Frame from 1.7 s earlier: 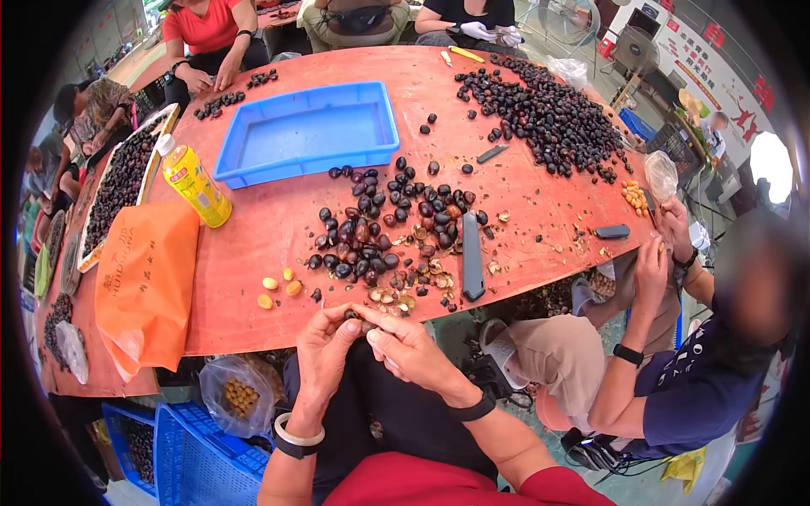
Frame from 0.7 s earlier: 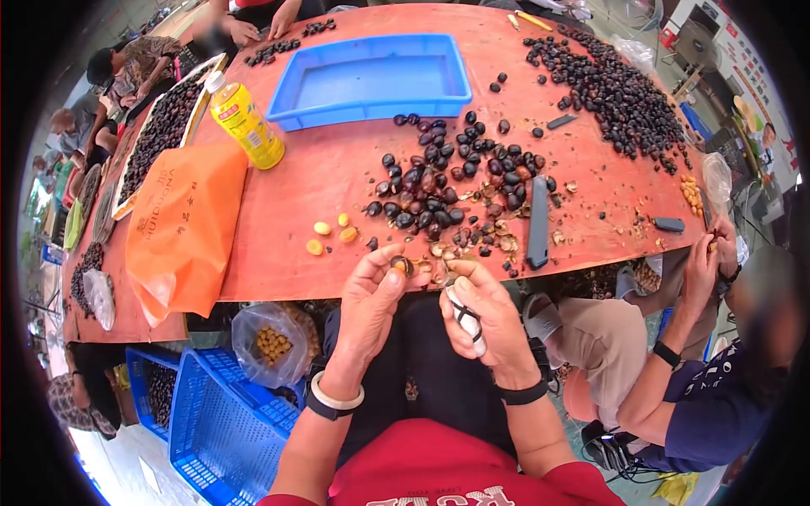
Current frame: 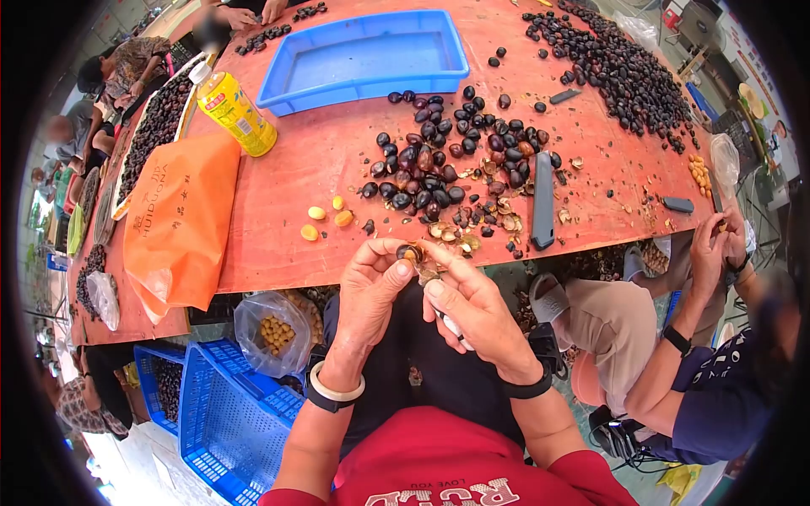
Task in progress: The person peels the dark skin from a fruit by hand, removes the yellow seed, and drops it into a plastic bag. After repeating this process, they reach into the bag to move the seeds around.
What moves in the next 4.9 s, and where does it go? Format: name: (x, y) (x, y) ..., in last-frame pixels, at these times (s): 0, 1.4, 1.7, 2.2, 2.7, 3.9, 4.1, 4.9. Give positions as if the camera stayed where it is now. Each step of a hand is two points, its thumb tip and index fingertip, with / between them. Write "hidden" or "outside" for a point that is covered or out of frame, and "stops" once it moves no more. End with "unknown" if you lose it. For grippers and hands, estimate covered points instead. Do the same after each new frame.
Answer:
dark-shelled fruit with yellow seed: (409, 254) (370, 233) (375, 233) (393, 240) (386, 236) (402, 254) stops
small white-handled knife with black band: (448, 320) (406, 280) (410, 300) (420, 299) (408, 298) (444, 313) stops
left hand: (406, 265)/(402, 248) (362, 237)/(366, 221) (364, 239)/(368, 222) (386, 248)/(389, 229) (378, 242)/(383, 230) (395, 262)/(397, 240) (401, 265)/(399, 239) (405, 269)/(403, 243)
right hand: (436, 285)/(426, 244) (405, 235)/(388, 214) (408, 261)/(396, 231) (413, 269)/(405, 232) (402, 257)/(391, 229) (430, 285)/(418, 247) (437, 283)/(421, 252) (438, 280)/(420, 251)

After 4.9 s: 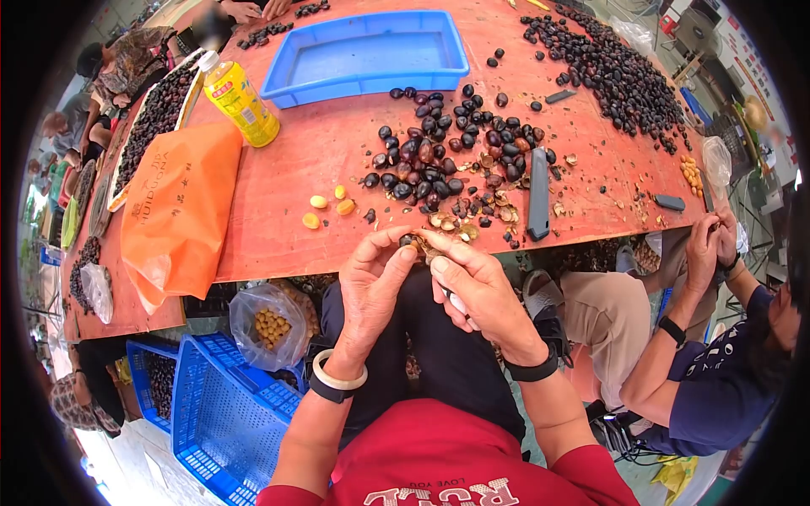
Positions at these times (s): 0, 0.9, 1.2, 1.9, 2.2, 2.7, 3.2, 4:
small white-handled knife with black band: (452, 297) (450, 291) (450, 294) (439, 292) (447, 274) (433, 292) (441, 295) (448, 298)
left hand: (409, 253)/(407, 228) (412, 251)/(406, 230) (410, 252)/(403, 234) (404, 248)/(397, 233) (393, 239)/(396, 224) (393, 240)/(394, 223) (408, 248)/(401, 227) (411, 250)/(403, 227)
right hand: (441, 262)/(423, 236) (441, 259)/(425, 232) (435, 264)/(418, 236) (428, 255)/(407, 233) (442, 234)/(417, 218) (428, 253)/(416, 221) (433, 261)/(417, 233) (440, 262)/(424, 231)

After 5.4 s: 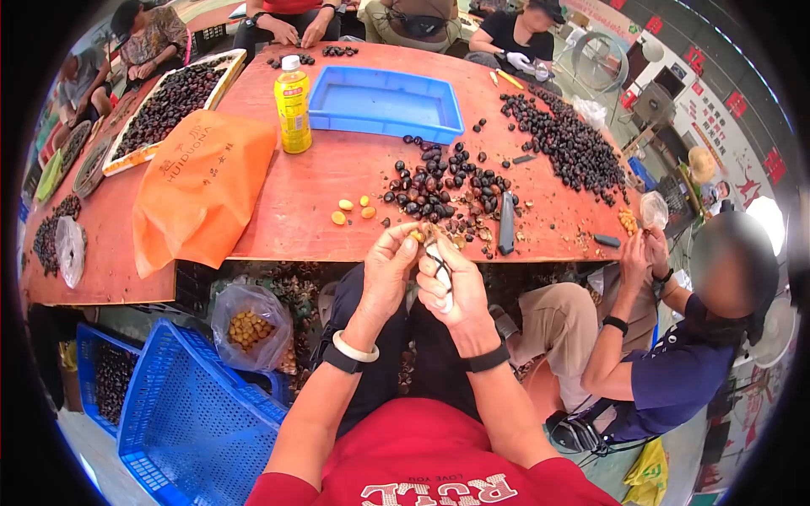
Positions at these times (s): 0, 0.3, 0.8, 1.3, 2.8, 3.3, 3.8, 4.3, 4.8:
dark-shelled fruit with yellow seed: (416, 235) (412, 251) (398, 247) (431, 278) (429, 269) (414, 267) stops
small white-handled knife with black band: (439, 269) (443, 294) (435, 294) (455, 310) (453, 308) (448, 301) (450, 309) stops
left hand: (412, 240)/(417, 228) (406, 252)/(412, 238) (394, 252)/(396, 239) (431, 286)/(430, 266) (429, 275)/(423, 261) (409, 264)/(413, 250) (415, 274)/(413, 259) (422, 275)/(416, 265) (418, 277)/(414, 268)
right hand: (448, 239)/(432, 236) (448, 261)/(434, 246) (432, 262)/(419, 242) (454, 296)/(442, 268) (451, 279)/(434, 264) (447, 277)/(428, 266) (445, 286)/(432, 261) (448, 293)/(432, 270) (443, 289)/(428, 270)

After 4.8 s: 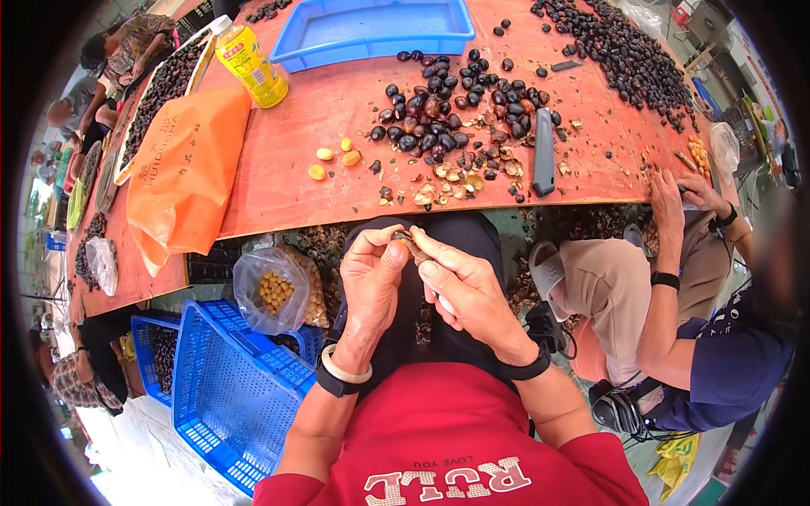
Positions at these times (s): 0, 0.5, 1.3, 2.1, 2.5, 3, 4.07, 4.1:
small white-handled knife with black band: (442, 297) (436, 294) (452, 300) (449, 291) (441, 289) (424, 283) (439, 284) (441, 283)
left hand: (398, 247)/(398, 232) (401, 249)/(399, 231) (412, 256)/(408, 239) (418, 251)/(411, 238) (414, 245)/(409, 231) (395, 239)/(392, 227) (412, 237)/(407, 220) (412, 235)/(408, 218)
right hand: (428, 266)/(415, 235) (423, 265)/(407, 233) (436, 267)/(417, 239) (437, 262)/(419, 233) (428, 261)/(412, 230) (415, 249)/(398, 221) (429, 254)/(412, 223) (430, 253)/(414, 222)

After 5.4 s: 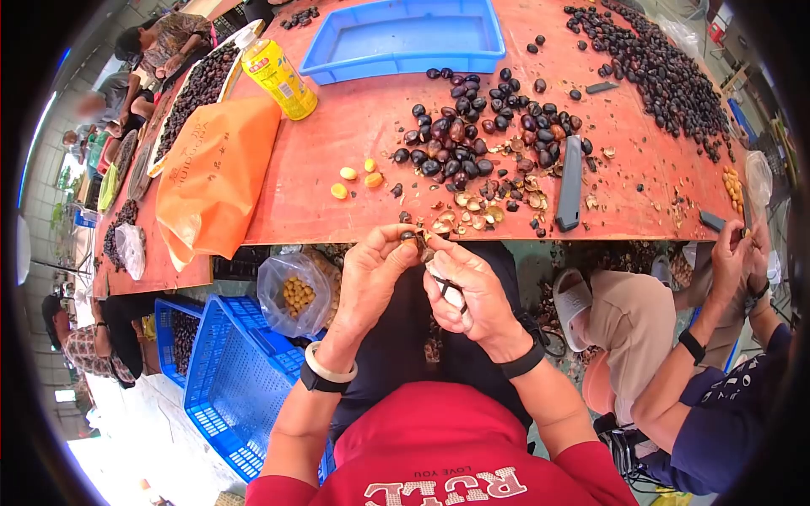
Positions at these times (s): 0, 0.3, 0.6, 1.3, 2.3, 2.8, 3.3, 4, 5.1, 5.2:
dark-shelled fruit with yellow seed: (410, 239) (415, 239) (420, 251) (429, 261) (406, 227) (391, 218) (412, 237) (419, 238) stops
small white-handled knife with black band: (447, 288) (448, 293) (466, 303) hidden (448, 269) (442, 266) (435, 253) (442, 255) hidden hidden
left hand: (411, 246)/(414, 230) (412, 248)/(419, 231) (420, 257)/(432, 243) (431, 266)/(442, 254) (412, 237)/(414, 216) (392, 226)/(397, 204) (413, 246)/(422, 229) (419, 248)/(424, 231) stops
right hand: (444, 254)/(424, 234) (444, 261)/(425, 235) (451, 274)/(430, 244) (456, 285)/(432, 258) (433, 245)/(416, 221) (427, 227)/(411, 206) (440, 251)/(425, 224) stops

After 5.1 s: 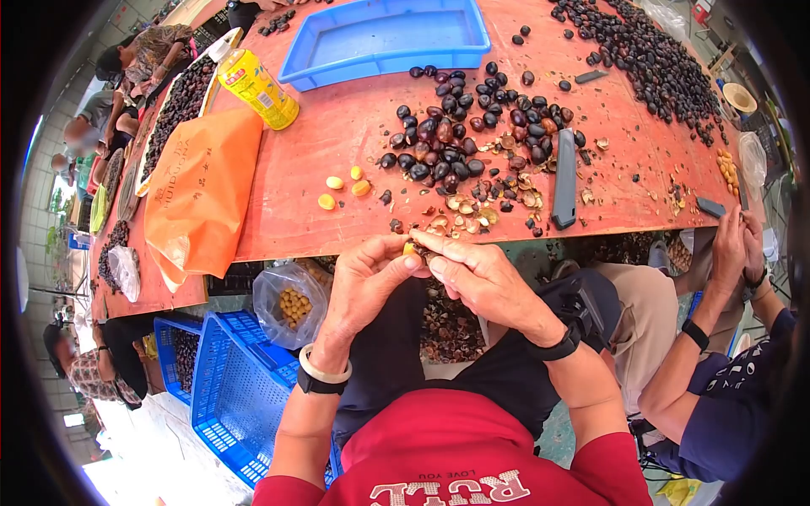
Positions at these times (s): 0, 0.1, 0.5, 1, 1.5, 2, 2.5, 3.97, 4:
dark-shelled fruit with yellow seed: (411, 249) (413, 248) (402, 232) (384, 227) (404, 240) (412, 239) (404, 236) (394, 234) (392, 235)
small white-handled knife with black band: hidden hidden hidden (454, 259) (431, 252) hidden hidden hidden hidden
left hand: (414, 261)/(418, 239) (416, 260)/(420, 239) (408, 244)/(411, 222) (389, 233)/(387, 210) (408, 251)/(405, 223) (415, 251)/(412, 226) (407, 248)/(402, 227) (400, 242)/(392, 218) (398, 243)/(390, 218)
right hand: (439, 264)/(419, 235) (437, 260)/(419, 234) (423, 246)/(407, 222) (441, 211)/(420, 189) (433, 260)/(416, 221) (437, 255)/(422, 228) (426, 249)/(411, 229) (423, 249)/(411, 221) (422, 249)/(410, 220)

